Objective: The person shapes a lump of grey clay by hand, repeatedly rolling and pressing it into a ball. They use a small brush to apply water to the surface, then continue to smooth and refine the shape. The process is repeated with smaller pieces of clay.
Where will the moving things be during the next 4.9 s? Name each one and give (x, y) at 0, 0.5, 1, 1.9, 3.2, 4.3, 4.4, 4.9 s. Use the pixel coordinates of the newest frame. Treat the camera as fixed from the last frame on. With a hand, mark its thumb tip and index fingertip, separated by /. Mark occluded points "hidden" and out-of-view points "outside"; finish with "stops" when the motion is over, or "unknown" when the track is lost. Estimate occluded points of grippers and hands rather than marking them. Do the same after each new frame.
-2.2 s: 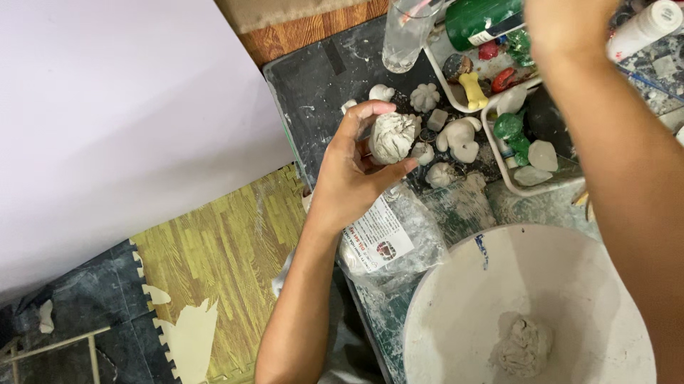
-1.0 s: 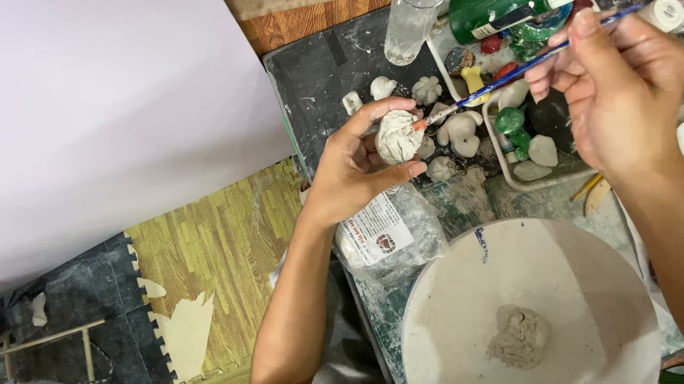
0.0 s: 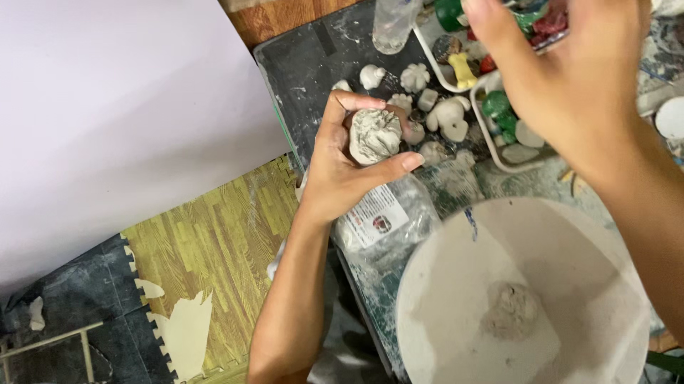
grey clay ball: (374, 135) (487, 345) outside hidden outside outside outside outside
left hand: (418, 161)/(386, 110) (516, 356)/(514, 282) (491, 357)/(503, 305) outside/(511, 363) (408, 381)/outside outside outside outside
right hand: (512, 7)/outside outside/(527, 288) outside outside outside outside outside outside

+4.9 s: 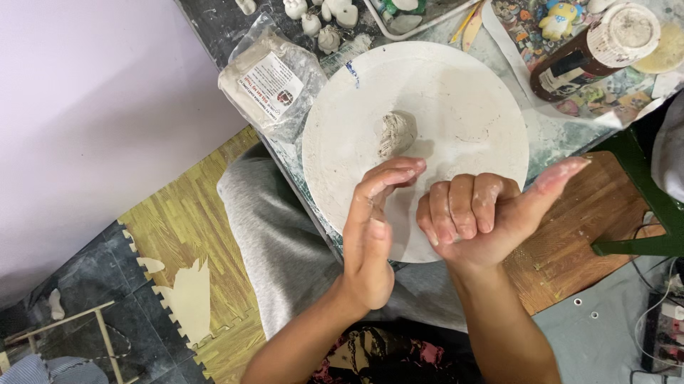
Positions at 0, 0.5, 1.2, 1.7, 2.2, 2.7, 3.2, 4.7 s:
grey clay ball: (462, 222) (440, 202) (470, 178) (478, 183) (483, 198) (447, 187) (439, 252) (418, 278)
left hand: (378, 219)/(405, 178) (448, 256)/(429, 198) (420, 240)/(395, 186) (395, 219)/(380, 181) (406, 216)/(398, 183) (407, 193)/(404, 140) (452, 227)/(452, 166) (428, 254)/(392, 159)
right hand: (585, 189)/(496, 237) (539, 140)/(453, 172) (500, 155)/(461, 143) (495, 152)/(475, 170) (496, 148)/(503, 196) (480, 153)/(431, 165) (529, 225)/(490, 126) (583, 234)/(510, 123)

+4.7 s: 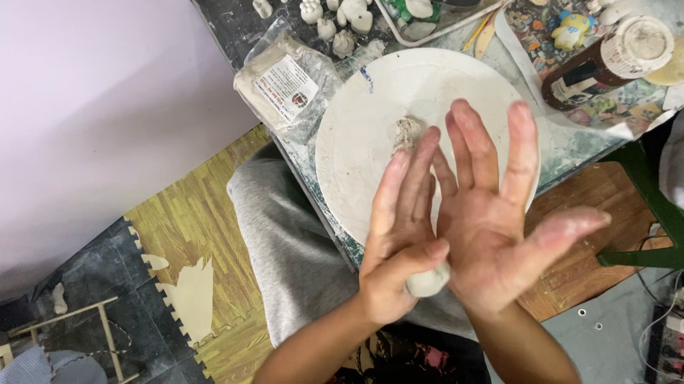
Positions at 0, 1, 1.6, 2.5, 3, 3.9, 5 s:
grey clay ball: (426, 277) (434, 305) (451, 264) (424, 277) (434, 302) (432, 278) (437, 220)
left hand: (439, 252)/(405, 160) (472, 358)/(471, 268) (458, 227)/(479, 177) (424, 235)/(396, 145) outside/(481, 286) (411, 281)/(470, 238) (387, 231)/(408, 176)
right hand: (588, 238)/(518, 129) outside/(401, 283) (534, 247)/(482, 180) (424, 216)/(434, 145) (509, 300)/(397, 287) (597, 311)/(522, 189) (476, 190)/(421, 171)

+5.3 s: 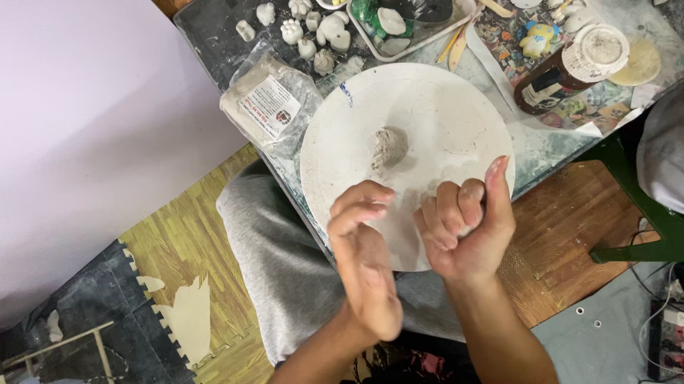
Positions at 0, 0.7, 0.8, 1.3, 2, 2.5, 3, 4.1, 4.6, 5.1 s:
grey clay ball: (460, 219) (422, 201) (415, 210) (401, 234) (401, 258) (394, 222) (385, 225) (427, 295) (419, 268) (411, 242)
left hand: (373, 252)/(384, 207) (419, 219)/(413, 225) (422, 223)/(419, 223) (417, 254)/(409, 249) (412, 282)/(399, 260) (406, 248)/(398, 229) (385, 163)/(431, 177) (486, 352)/(509, 280) (485, 339)/(483, 298) (443, 238)/(474, 203)
right hand: (506, 158)/(480, 232) (437, 188)/(416, 174) (435, 187)/(401, 172) (426, 224)/(430, 243) (413, 257)/(423, 281) (409, 216)/(414, 246) (390, 253)/(398, 206) (467, 312)/(368, 253) (493, 283)/(414, 265) (516, 211)/(418, 179)

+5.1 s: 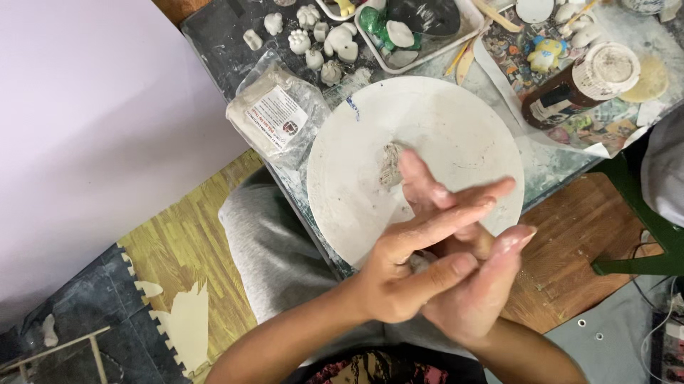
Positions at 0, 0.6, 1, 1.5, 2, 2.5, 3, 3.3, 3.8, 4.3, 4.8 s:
grey clay ball: (421, 262) (424, 275) (442, 291) (441, 317) (430, 297) (420, 278) (410, 261) (411, 270) (515, 203) (450, 173) (438, 267)
rough grey clay lump: (391, 165) (391, 165) (391, 165) (391, 165) (391, 165) (391, 165) (391, 165) (391, 165) (391, 165) (398, 146) (377, 150)
left hand: (454, 260)/(488, 227) (455, 274)/(453, 208) (443, 280)/(434, 197) (494, 375)/(510, 271) (370, 271)/(369, 289) (388, 262)/(376, 302) (410, 219)/(408, 159) (337, 199)/(386, 142) (422, 197)/(398, 137) (418, 137)/(412, 129) (374, 130)/(381, 123)
right hand: (530, 235)/(430, 199) (551, 211)/(445, 196) (569, 220)/(448, 199) (581, 298)/(426, 238) (523, 381)/(397, 286) (505, 373)/(397, 284) (575, 232)/(444, 152) (374, 288)/(387, 246) (563, 145)/(530, 206) (460, 145)/(443, 138) (377, 203)/(406, 123)

